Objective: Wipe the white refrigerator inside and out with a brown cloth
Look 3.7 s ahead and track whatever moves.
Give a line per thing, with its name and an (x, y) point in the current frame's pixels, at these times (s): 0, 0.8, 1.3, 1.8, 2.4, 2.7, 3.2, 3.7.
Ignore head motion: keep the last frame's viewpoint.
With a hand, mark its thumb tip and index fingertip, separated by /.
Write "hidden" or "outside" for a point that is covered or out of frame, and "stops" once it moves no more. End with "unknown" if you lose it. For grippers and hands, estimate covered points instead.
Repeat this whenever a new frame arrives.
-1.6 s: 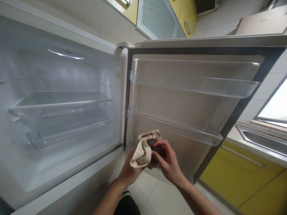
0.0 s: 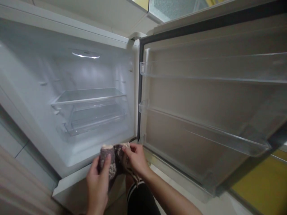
brown patterned cloth: (116, 160) (123, 165) (119, 178) (116, 188) (115, 186) (106, 177) (105, 184) (109, 180)
left hand: (108, 156)/(106, 154) (115, 175)/(113, 164) (106, 171)/(106, 165) (101, 176)/(110, 168) (100, 171)/(102, 165) (96, 168)/(90, 159) (101, 169)/(103, 157) (106, 176)/(106, 158)
right hand: (123, 146)/(121, 149) (128, 149)/(124, 150) (128, 152)/(134, 140) (121, 167)/(121, 157) (128, 144)/(130, 141) (125, 174)/(127, 160) (126, 175)/(127, 153) (125, 173)/(126, 155)

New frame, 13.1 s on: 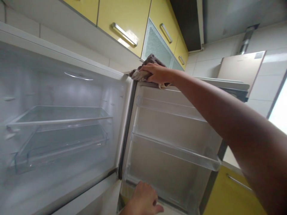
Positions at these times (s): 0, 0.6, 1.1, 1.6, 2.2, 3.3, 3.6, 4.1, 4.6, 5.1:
brown patterned cloth: (148, 70) (140, 76) (152, 82) (184, 85) (144, 79) (141, 82) (202, 93) (155, 85) (177, 138) (195, 182)
white refrigerator door: (177, 142) (178, 143) (179, 142) (176, 140) (175, 136) (175, 137) (171, 137) (166, 137) (165, 135) (164, 133)
left hand: (163, 210)/(155, 204) outside/(154, 208) (164, 211)/(156, 206) (162, 214)/(153, 208) (166, 203)/(157, 199) (164, 210)/(154, 206) (164, 204)/(156, 201) (165, 195)/(157, 195) (165, 191)/(158, 191) (165, 187)/(158, 187)
right hand: (147, 81)/(139, 73) (144, 85)/(133, 84) (151, 82)/(148, 82) (182, 85)/(177, 83) (141, 78)/(140, 75) (143, 91)/(137, 85) (199, 96)/(196, 94) (155, 86)/(153, 83) unknown

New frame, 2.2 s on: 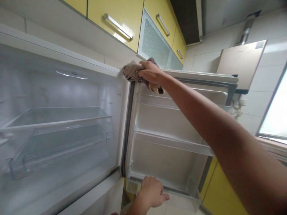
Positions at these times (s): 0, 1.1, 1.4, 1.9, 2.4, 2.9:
brown patterned cloth: (141, 75) (138, 78) (204, 87) (154, 80) (179, 134) (198, 176)
white refrigerator door: (176, 133) (177, 133) (172, 134) (168, 133) (166, 131) (165, 129)
left hand: (170, 199)/(161, 195) (168, 206)/(158, 202) (168, 200)/(160, 197) (168, 191)/(161, 191) (168, 188)/(161, 188) (168, 183)/(162, 183)
right hand: (138, 73)/(137, 71) (141, 88)/(134, 81) (200, 90)/(197, 88) (154, 82)/(151, 79) unknown

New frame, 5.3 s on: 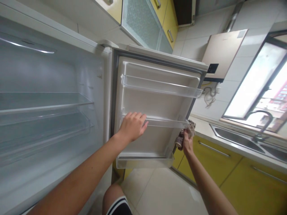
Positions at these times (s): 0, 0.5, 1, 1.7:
brown patterned cloth: hidden hidden (142, 56) (129, 49)
white refrigerator door: (156, 112) (154, 117) (154, 117) (160, 120)

